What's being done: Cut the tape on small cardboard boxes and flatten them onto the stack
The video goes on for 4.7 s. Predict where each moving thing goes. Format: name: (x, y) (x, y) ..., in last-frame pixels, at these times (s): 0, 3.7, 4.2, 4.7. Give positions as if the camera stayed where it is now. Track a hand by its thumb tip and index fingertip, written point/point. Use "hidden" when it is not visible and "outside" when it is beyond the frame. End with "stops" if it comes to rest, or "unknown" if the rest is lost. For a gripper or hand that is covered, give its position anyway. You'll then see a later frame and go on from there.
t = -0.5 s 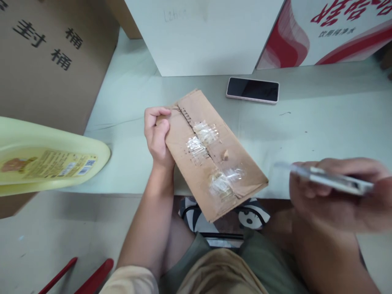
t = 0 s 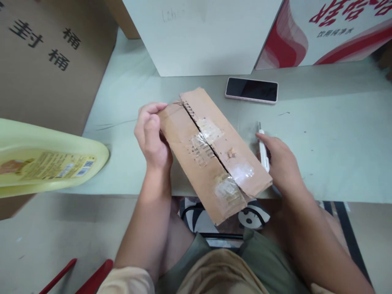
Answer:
small taped cardboard box: (214, 155) (200, 135) (212, 167) (225, 161)
right hand: (259, 154)/(253, 136) (299, 141)/(279, 141) (294, 137)/(281, 135) (278, 141)/(275, 134)

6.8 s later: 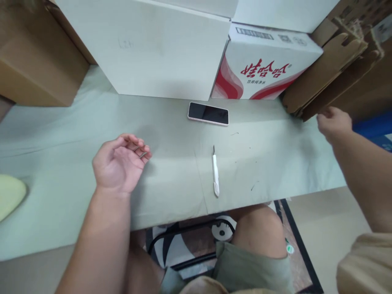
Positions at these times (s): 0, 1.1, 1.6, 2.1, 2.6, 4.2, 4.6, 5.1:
small taped cardboard box: (43, 61) outside outside (137, 179) (156, 190) (186, 141) (192, 151) (153, 193)
left hand: (124, 139)/(132, 142) (55, 161)/(51, 161) outside (66, 157)/(123, 145) (121, 146)/(120, 132) unknown
right hand: (315, 118)/(315, 115) outside (130, 155)/(162, 165) (207, 172)/(222, 142) (221, 186)/(207, 170) (209, 185)/(207, 152) (228, 176)/(213, 152) (202, 202)/(185, 182)

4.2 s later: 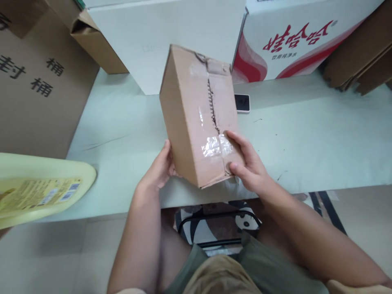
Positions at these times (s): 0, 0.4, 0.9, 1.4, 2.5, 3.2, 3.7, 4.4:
white utility knife: (235, 156) (235, 156) (235, 156) (235, 156) (261, 181) (250, 190) (250, 195) (266, 200)
small taped cardboard box: (199, 118) (207, 133) (182, 164) (188, 163) stops
right hand: (226, 167)/(223, 136) (246, 158)/(230, 137) (220, 182)/(204, 165) (235, 154)/(234, 145) (247, 177)/(237, 169) (234, 187)/(227, 187) (235, 190)/(227, 193) (246, 191)/(236, 200)

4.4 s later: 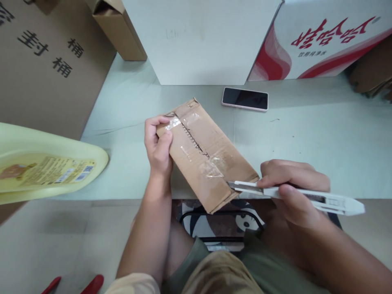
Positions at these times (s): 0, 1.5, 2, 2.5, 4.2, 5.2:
white utility knife: (294, 197) (261, 152) (283, 151) stops
small taped cardboard box: (205, 155) hidden (195, 142) (215, 123) (189, 129) hidden
right hand: (273, 186)/(260, 194) (238, 160)/(235, 162) (234, 176)/(233, 138) (227, 164)/(242, 135) (275, 128)/(266, 135) unknown

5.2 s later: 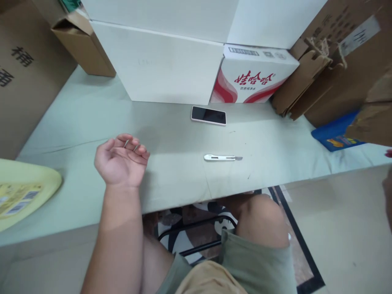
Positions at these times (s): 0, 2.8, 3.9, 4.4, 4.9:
small taped cardboard box: (85, 45) (85, 45) (2, 69) (1, 92) (68, 113)
left hand: (114, 138)/(123, 139) (111, 133)/(128, 133) (26, 143)/(57, 145) (17, 156)/(36, 156) (127, 131)/(135, 129)

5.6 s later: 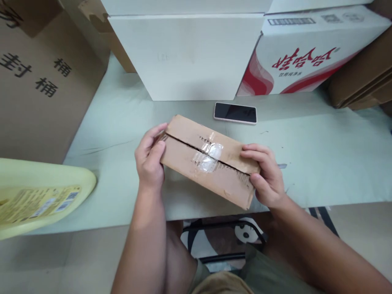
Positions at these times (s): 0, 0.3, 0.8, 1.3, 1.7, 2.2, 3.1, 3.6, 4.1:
white utility knife: (282, 167) (282, 167) (282, 167) (282, 167) (282, 167) (282, 167) (259, 168) (273, 184) (313, 228)
small taped cardboard box: (208, 162) (200, 164) (206, 164) (207, 130) (226, 150) (203, 163) (219, 170) (234, 179) (237, 176)
left hand: (163, 141)/(167, 129) (160, 141)/(163, 129) (163, 145)/(168, 137) (163, 138)/(176, 150) (193, 156)/(197, 175) (178, 153)/(167, 128) (180, 146)/(170, 132) (187, 148)/(176, 135) (187, 141)/(184, 136)
right hand: (249, 174)/(237, 156) (257, 177)/(239, 155) (260, 170)/(247, 148) (243, 181)/(234, 144) (253, 173)/(240, 140) (227, 190)/(219, 164) (260, 169)/(257, 169) unknown

